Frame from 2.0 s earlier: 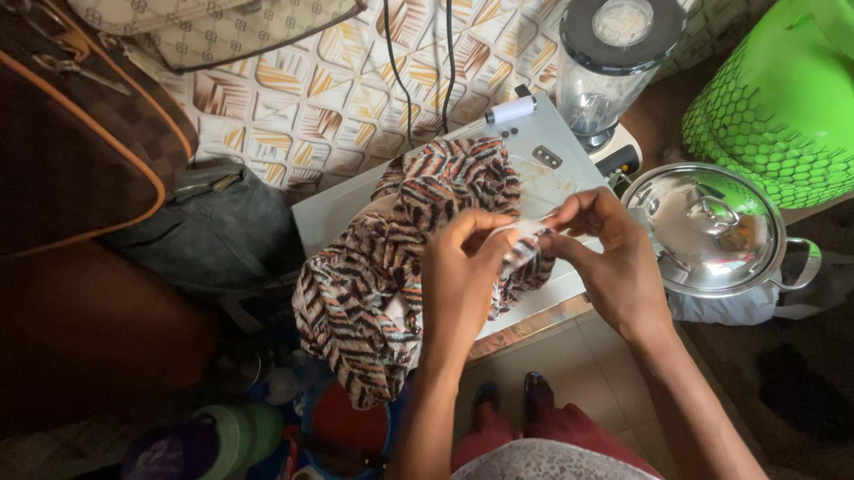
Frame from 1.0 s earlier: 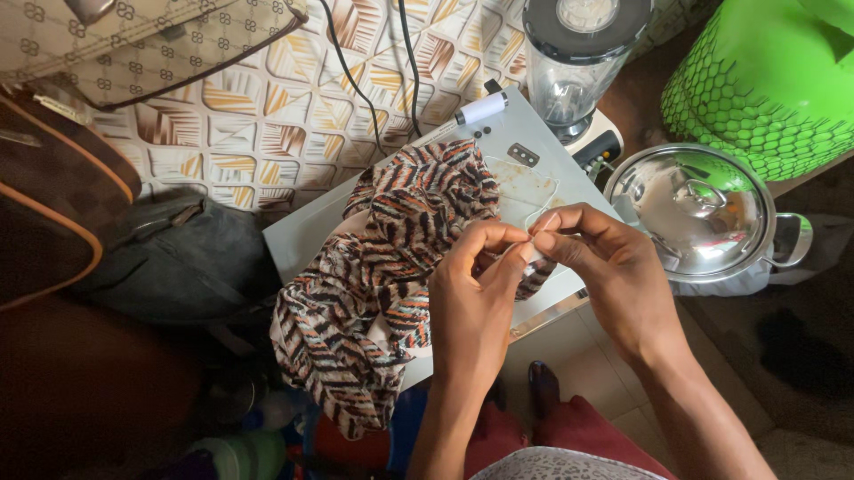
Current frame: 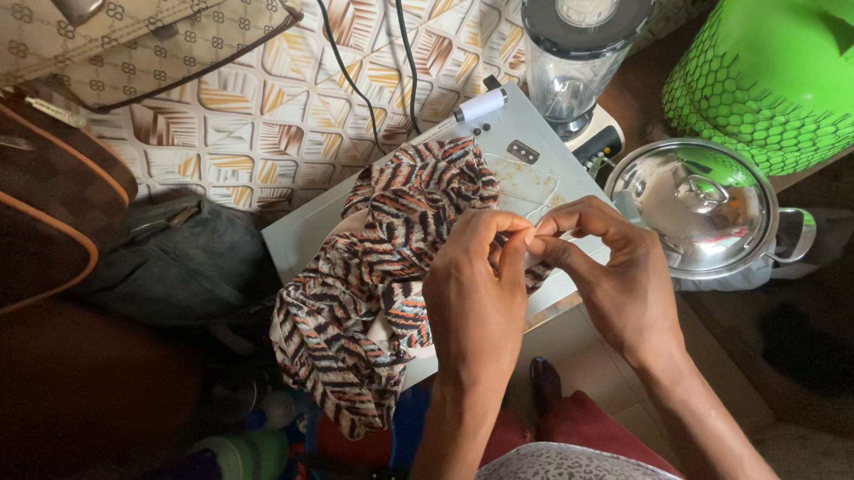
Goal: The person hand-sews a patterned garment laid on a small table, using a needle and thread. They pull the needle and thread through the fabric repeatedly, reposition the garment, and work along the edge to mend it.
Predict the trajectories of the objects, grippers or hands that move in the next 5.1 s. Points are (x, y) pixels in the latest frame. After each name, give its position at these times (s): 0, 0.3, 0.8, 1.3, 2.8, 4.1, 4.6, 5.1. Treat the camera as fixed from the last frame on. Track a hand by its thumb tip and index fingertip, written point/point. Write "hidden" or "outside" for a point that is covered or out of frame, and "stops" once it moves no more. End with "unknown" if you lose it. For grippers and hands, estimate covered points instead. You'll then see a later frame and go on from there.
sewing needle with white thread: (532, 231) (531, 231) (531, 232) (524, 231) (518, 236) (528, 224) (524, 220) (516, 219)
left hand: (524, 233)/(518, 229) (518, 228)/(513, 226) (524, 229)/(516, 230) (514, 230)/(508, 230) (504, 227)/(506, 233) (520, 229)/(514, 233) (510, 243)/(506, 235) (514, 233)/(515, 227)
right hand: (536, 248)/(542, 240) (535, 248)/(540, 240) (534, 248)/(542, 240) (533, 248)/(534, 238) (566, 211)/(530, 222) (539, 230)/(534, 232) (531, 218)/(527, 220) (524, 224)/(519, 225)

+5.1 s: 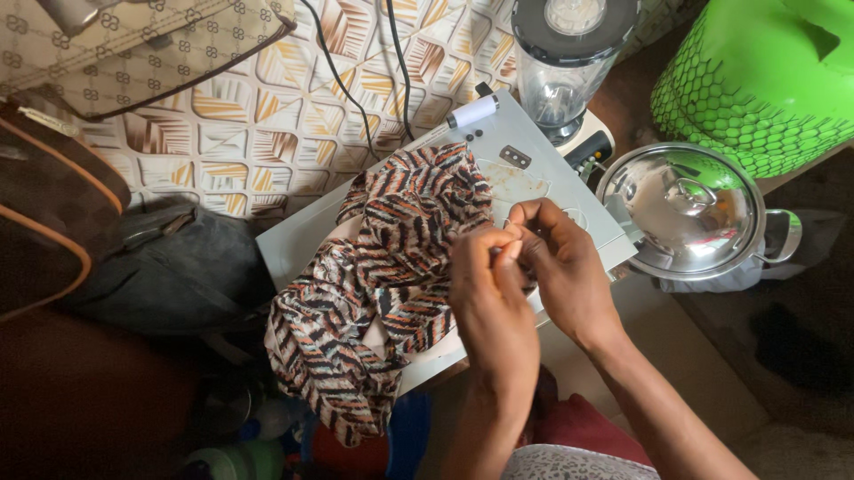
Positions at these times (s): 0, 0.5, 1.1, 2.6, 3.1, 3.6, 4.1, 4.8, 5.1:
left hand: (506, 239)/(506, 234) (497, 235)/(502, 239) (500, 232)/(496, 229) (493, 241)/(495, 237) (492, 239)/(494, 238) (490, 238)/(490, 236) (493, 241)/(487, 243) (484, 236)/(475, 240) (489, 235)/(477, 242)

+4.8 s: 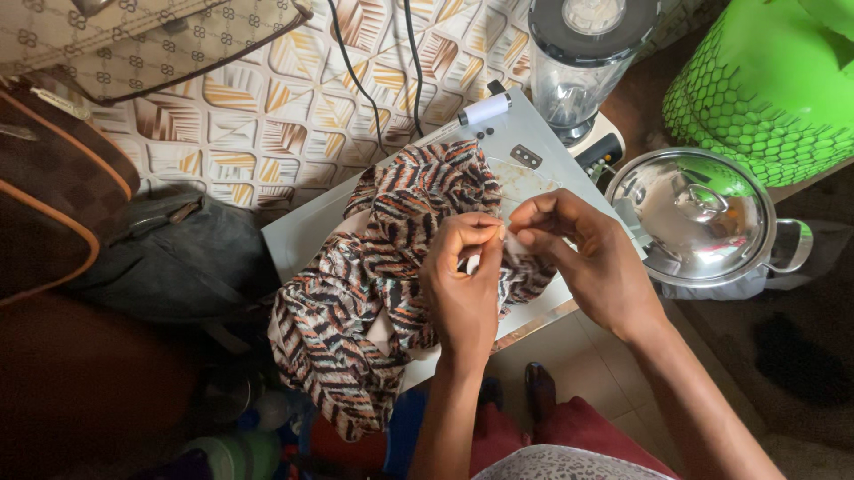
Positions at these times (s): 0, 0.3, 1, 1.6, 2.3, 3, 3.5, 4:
sewing needle with white thread: (506, 225) (507, 224) (512, 219) (533, 214) (520, 224) (532, 214) (532, 219) (526, 222)
left hand: (497, 233)/(487, 236) (501, 231)/(490, 238) (501, 235)/(494, 243) (508, 234)/(496, 241) (505, 239)/(499, 240) (504, 244)/(506, 241) (515, 240)/(516, 234) (515, 229)/(508, 226)
right hand: (523, 238)/(518, 224) (526, 228)/(518, 225) (530, 214)/(529, 215) (541, 211)/(546, 209) (535, 217)/(529, 224) (542, 203)/(533, 208) (547, 207)/(536, 213) (535, 214)/(531, 219)

